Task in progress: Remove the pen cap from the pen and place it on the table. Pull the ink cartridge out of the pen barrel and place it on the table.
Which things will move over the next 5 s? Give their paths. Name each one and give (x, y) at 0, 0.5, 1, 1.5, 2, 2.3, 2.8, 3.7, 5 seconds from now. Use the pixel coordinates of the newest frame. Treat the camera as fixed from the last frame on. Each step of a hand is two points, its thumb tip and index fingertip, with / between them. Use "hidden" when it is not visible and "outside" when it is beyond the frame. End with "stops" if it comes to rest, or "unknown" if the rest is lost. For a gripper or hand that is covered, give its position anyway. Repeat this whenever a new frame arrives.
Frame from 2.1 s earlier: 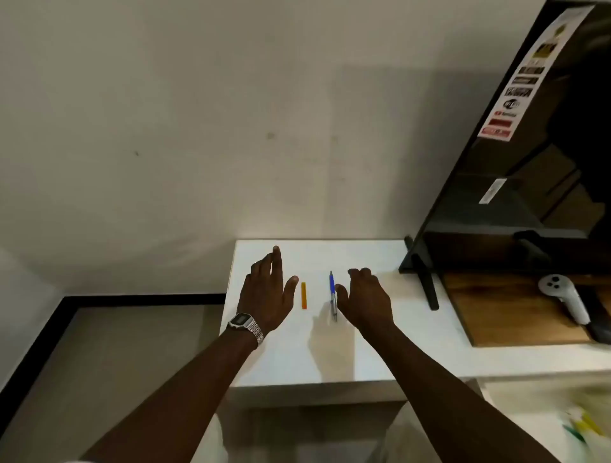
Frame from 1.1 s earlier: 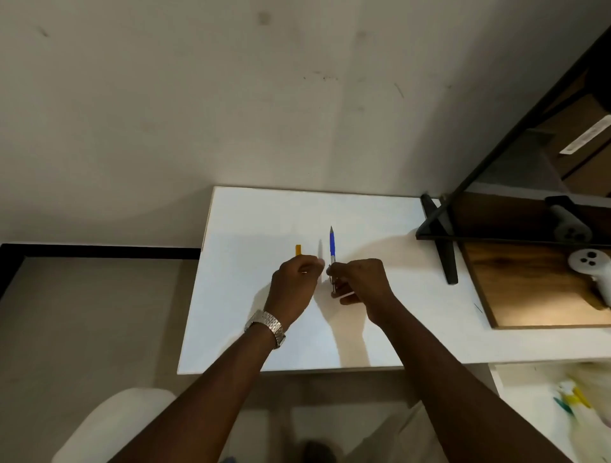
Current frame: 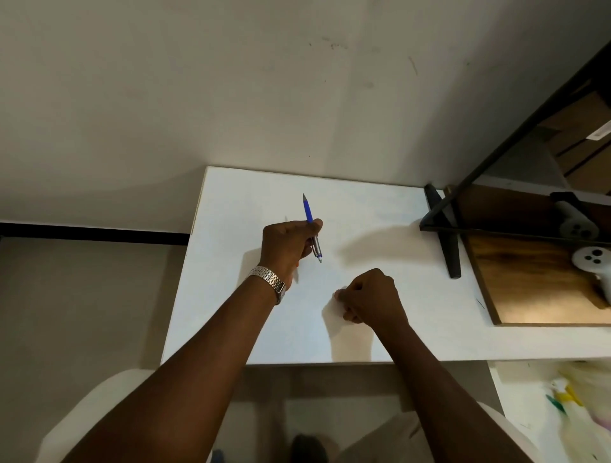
blue and silver mechanical pencil: (312, 228) (318, 230) (311, 226) (317, 228) (331, 223) (337, 226) (343, 243) (352, 241) (352, 241)
yellow lead case: hidden hidden hidden hidden hidden hidden hidden (302, 241) (299, 223)
tiny pencil eraser plug: (320, 261) (324, 263) hidden hidden hidden hidden hidden hidden (362, 281)
left hand: (320, 224)/(317, 231) (323, 227)/(320, 234) (318, 222)/(315, 230) (324, 225)/(320, 232) (337, 225)/(334, 223) (343, 230)/(340, 227) (317, 226)/(309, 222) (304, 240)/(298, 247) (304, 217)/(296, 219)
right hand: (343, 293)/(351, 307) (325, 264)/(323, 273) (338, 274)/(335, 283) (367, 284)/(369, 293) (346, 259)/(331, 262) (337, 264)/(326, 260) (350, 263)/(348, 260) (323, 252)/(329, 258) (292, 278)/(296, 286)

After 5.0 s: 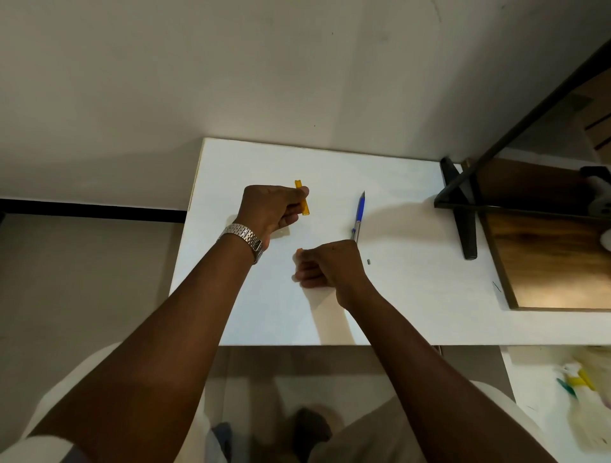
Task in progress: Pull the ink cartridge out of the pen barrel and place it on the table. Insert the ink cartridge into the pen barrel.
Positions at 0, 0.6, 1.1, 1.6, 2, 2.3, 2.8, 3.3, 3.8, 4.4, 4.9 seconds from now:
blue and silver mechanical pencil: (358, 221) (358, 221) (358, 221) (358, 221) (358, 221) (362, 222) (360, 205) (353, 199) (354, 197) (361, 194) (356, 193)
yellow lead case: (302, 198) (315, 196) (315, 194) (294, 214) (296, 212) stops
tiny pencil eraser plug: (368, 261) (368, 261) (368, 261) (368, 261) (368, 261) (368, 261) (368, 261) (368, 261) (368, 261) (368, 261) (367, 240)
thin pencil lead: hidden hidden hidden (338, 230) (390, 219) (385, 223) (379, 226) (372, 223) (371, 224) hidden hidden
left hand: (307, 191)/(299, 194) (318, 193)/(316, 192) (317, 189)/(315, 187) (302, 210)/(286, 206) (322, 210)/(308, 210) (370, 229)/(344, 228) (358, 216)/(356, 225) (355, 204)/(357, 208) (359, 207)/(359, 210) (364, 204)/(362, 208) (359, 201)/(359, 206)
right hand: (295, 258)/(299, 266) (323, 224)/(311, 218) (316, 228)/(311, 225) (354, 246)/(347, 249) (404, 234)/(398, 236) (399, 238)/(396, 242) (394, 240)/(391, 246) (381, 232)/(381, 241) (376, 228)/(376, 239) (367, 216)/(369, 221) (377, 260)/(379, 258)

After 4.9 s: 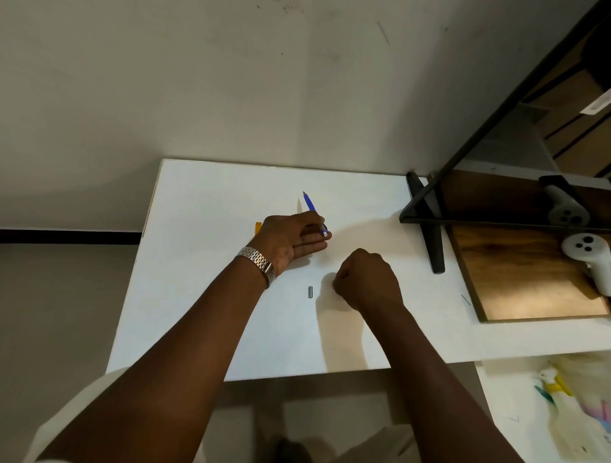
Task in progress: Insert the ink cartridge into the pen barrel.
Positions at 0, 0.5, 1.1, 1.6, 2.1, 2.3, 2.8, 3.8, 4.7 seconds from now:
blue and silver mechanical pencil: (315, 214) (311, 212) (312, 212) (316, 212) (300, 204) (301, 205) (301, 206) (308, 208) (313, 210)
small silver pencil cap: (310, 292) (310, 292) (310, 292) (310, 292) (316, 272) (318, 263) (324, 240) (326, 237) (331, 237)
tiny pencil eraser plug: (332, 260) (328, 237) (329, 238) (323, 231) (318, 225) (319, 226) (322, 232) hidden hidden
left hand: (322, 221)/(323, 225) (324, 222)/(323, 224) (325, 224)/(324, 226) (325, 224)/(326, 226) (315, 211)/(314, 214) (315, 211)/(315, 215) (316, 216)/(317, 219) (320, 220)/(321, 221) (328, 227)/(328, 227)
right hand: (345, 279)/(347, 277) (333, 244)/(328, 244) (335, 242)/(330, 239) (330, 240)/(330, 238) (300, 295)/(320, 295) (309, 291)/(321, 292) (327, 250)/(325, 250) (331, 240)/(328, 240) (327, 242)/(331, 238)

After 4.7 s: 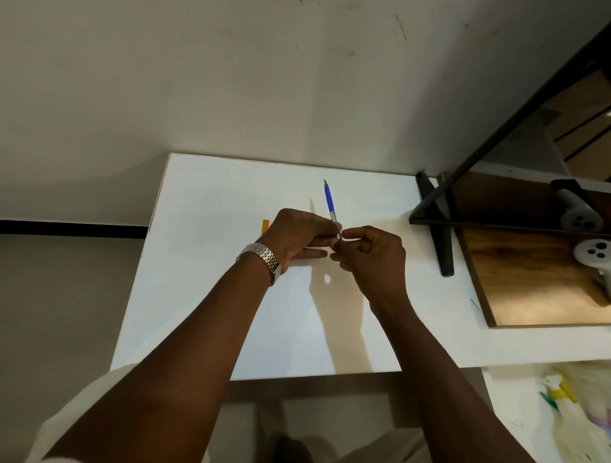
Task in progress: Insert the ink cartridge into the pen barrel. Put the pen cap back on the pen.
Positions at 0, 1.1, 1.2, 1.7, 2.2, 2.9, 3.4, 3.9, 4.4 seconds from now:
blue and silver mechanical pencil: (332, 211) (342, 244) (330, 233) stops
yellow lead case: (265, 227) (267, 239) (268, 238) (273, 208) (281, 210) (286, 211) (288, 212) stops
small silver pencil cap: (340, 237) (340, 274) (340, 277) (340, 277) hidden hidden hidden hidden hidden
small orange lead case cap: hidden (263, 271) (263, 271) (262, 271) (291, 231) (296, 231) stops
left hand: (336, 227)/(336, 227) (278, 241)/(258, 232) (274, 242)/(259, 235) (281, 210)/(275, 210) (290, 208)/(284, 210) (295, 209)/(289, 211) (297, 211)/(290, 213) (298, 211)/(293, 218) (301, 207)/(294, 216)
right hand: (335, 242)/(340, 238) (332, 268)/(349, 272) (329, 255)/(344, 257) (268, 266)/(269, 267) (292, 237)/(292, 234) (298, 234)/(297, 232) stops

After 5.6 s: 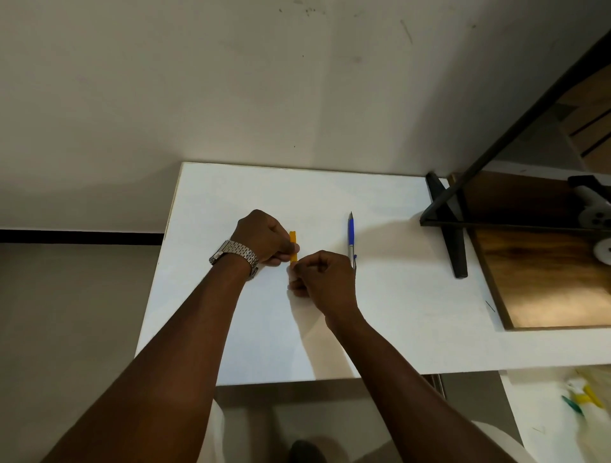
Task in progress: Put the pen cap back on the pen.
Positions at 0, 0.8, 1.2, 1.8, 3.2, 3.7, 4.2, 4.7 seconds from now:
blue and silver mechanical pencil: (351, 245) (356, 241) (378, 222) (368, 242) (370, 249) (369, 249) (353, 249) (343, 261)
yellow lead case: (293, 248) hidden hidden hidden hidden hidden hidden (292, 234)
small silver pencil cap: hidden hidden hidden (378, 201) (372, 204) (370, 203) (348, 208) (337, 227)
left hand: (296, 251)/(285, 247) (328, 245)/(329, 227) (366, 231)/(367, 224) (370, 240)/(365, 239) (368, 241)/(364, 238) (368, 240)/(363, 237) (359, 249)/(345, 246) (344, 263)/(336, 263)
right hand: (300, 266)/(297, 270) (350, 257)/(366, 263) (372, 222)/(376, 225) (371, 210)/(376, 197) (369, 212)/(369, 200) (367, 212)/(370, 197) (352, 236)/(348, 232) (344, 251)/(341, 249)

